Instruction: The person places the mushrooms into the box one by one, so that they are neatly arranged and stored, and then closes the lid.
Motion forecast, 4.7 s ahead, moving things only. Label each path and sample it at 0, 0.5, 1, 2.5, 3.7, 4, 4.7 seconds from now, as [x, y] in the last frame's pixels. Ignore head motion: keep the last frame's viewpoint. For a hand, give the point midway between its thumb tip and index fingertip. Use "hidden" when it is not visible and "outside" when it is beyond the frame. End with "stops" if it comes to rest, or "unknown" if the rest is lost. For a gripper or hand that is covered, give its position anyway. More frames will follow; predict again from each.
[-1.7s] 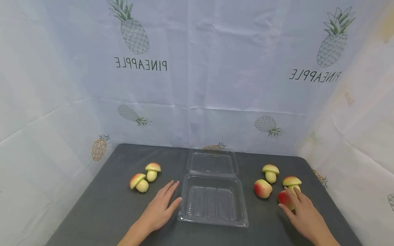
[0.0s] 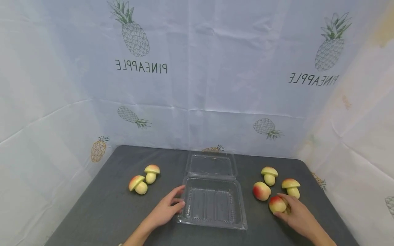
yellow toy mushroom with red cap: [278, 206] [273, 206] [266, 206] [234, 193] [213, 190] [208, 190] [200, 193]
right hand: [277, 207] [272, 207] [265, 204] [234, 190] [211, 187] [205, 186] [197, 189]

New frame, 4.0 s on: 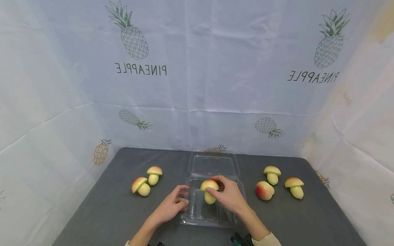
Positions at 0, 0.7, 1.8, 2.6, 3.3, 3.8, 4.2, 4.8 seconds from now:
yellow toy mushroom with red cap: [210, 191] [202, 193] [198, 193] stops
right hand: [207, 187] [199, 189] [200, 193] [207, 189] [227, 193] [247, 191] [258, 187] [263, 185]

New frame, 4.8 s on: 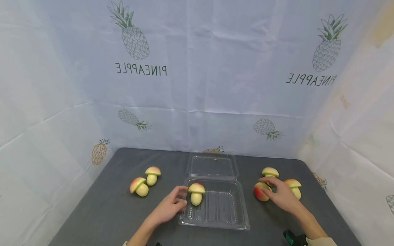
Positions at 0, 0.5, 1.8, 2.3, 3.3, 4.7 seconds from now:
yellow toy mushroom with red cap: [262, 192] [262, 193] [251, 196] [252, 192] [237, 189] [216, 193]
right hand: [261, 186] [260, 190] [251, 191] [254, 186] [238, 183] [213, 189]

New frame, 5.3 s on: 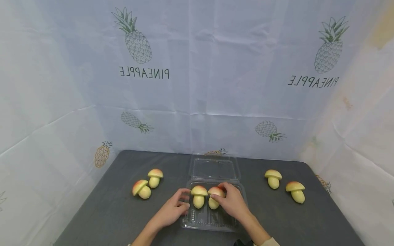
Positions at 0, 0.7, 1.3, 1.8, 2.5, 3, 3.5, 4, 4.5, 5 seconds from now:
yellow toy mushroom with red cap: [296, 191] [296, 191] [296, 191] [296, 191] [296, 191] [296, 191] [297, 191] [292, 192] [284, 196] [274, 200]
right hand: [214, 194] [221, 193] [235, 187] [251, 184] [281, 181] [293, 183] [295, 188] [292, 188] [284, 192] [275, 195]

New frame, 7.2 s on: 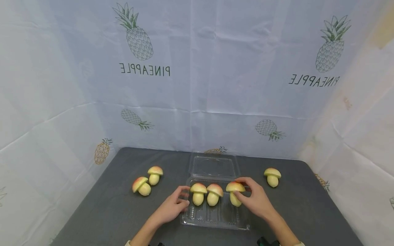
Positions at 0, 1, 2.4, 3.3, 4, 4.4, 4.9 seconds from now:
right hand: [234, 189] [228, 193] [235, 193] [259, 181] [273, 173] [275, 171] [272, 174]

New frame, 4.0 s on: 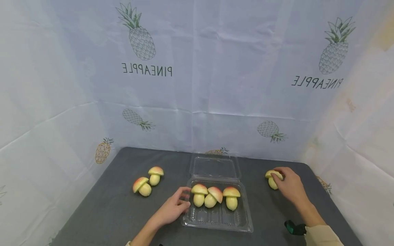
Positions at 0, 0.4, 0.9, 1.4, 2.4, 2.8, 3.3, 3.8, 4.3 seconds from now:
yellow toy mushroom with red cap: [273, 178] [273, 179] [272, 179] [267, 182] [259, 192] [256, 193] [249, 196] [241, 203] [238, 208]
right hand: [274, 175] [276, 173] [274, 176] [270, 179] [262, 187] [259, 189] [252, 192] [243, 199] [238, 205]

